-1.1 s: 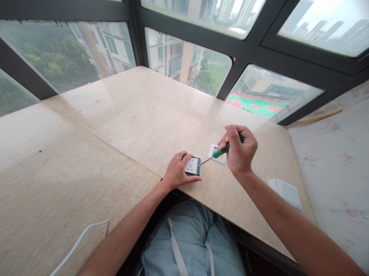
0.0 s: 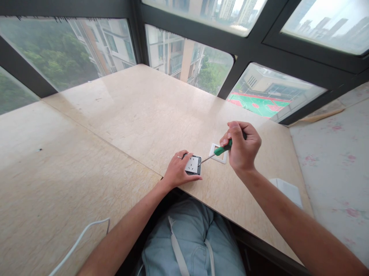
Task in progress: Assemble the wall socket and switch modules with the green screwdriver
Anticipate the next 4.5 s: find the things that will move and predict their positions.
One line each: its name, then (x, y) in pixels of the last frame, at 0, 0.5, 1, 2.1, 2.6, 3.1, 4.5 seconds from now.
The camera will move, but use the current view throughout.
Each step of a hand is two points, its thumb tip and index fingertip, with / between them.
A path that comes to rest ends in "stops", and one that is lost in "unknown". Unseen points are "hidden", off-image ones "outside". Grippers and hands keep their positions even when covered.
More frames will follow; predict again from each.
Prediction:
green-handled screwdriver: (220, 151) (219, 151) (217, 152) (217, 152) (214, 151) (214, 150) (209, 157)
right hand: (232, 122)/(230, 129) (229, 124)/(228, 129) (227, 125)/(225, 130) (226, 125)/(224, 131) (219, 125)/(219, 130) (218, 122)/(218, 128) (202, 162)/(201, 163)

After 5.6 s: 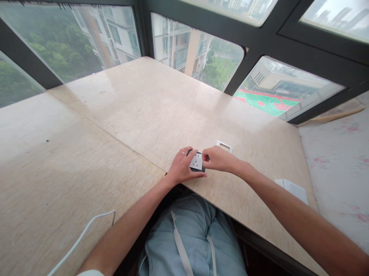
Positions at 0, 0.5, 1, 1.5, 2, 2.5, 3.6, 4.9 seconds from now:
green-handled screwdriver: hidden (214, 147) (218, 148) (219, 151) (204, 145) (195, 140) (201, 144) (204, 146)
small metal screw: hidden (206, 153) (198, 139) (199, 136) stops
left hand: (205, 176)/(199, 151) (206, 177)/(200, 151) (206, 177)/(198, 149) (200, 175)/(194, 144) (197, 174)/(194, 146) (200, 172)/(195, 152) (198, 173)/(196, 149) (199, 174)/(196, 148)
right hand: (205, 162)/(206, 164) (209, 154)/(208, 155) (201, 139)/(201, 139) (205, 129)/(206, 131) (211, 118)/(211, 120) (188, 128)/(197, 128) (201, 137)/(202, 136) (206, 140)/(206, 142)

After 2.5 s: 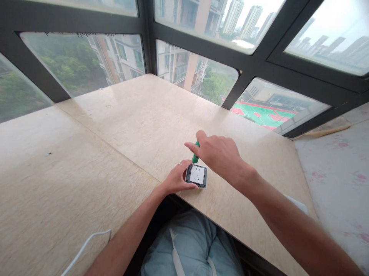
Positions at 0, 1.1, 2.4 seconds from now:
green-handled screwdriver: (196, 156) (202, 160) (205, 163)
right hand: (189, 145)/(198, 144) (202, 153)/(203, 152) (207, 157)/(207, 159)

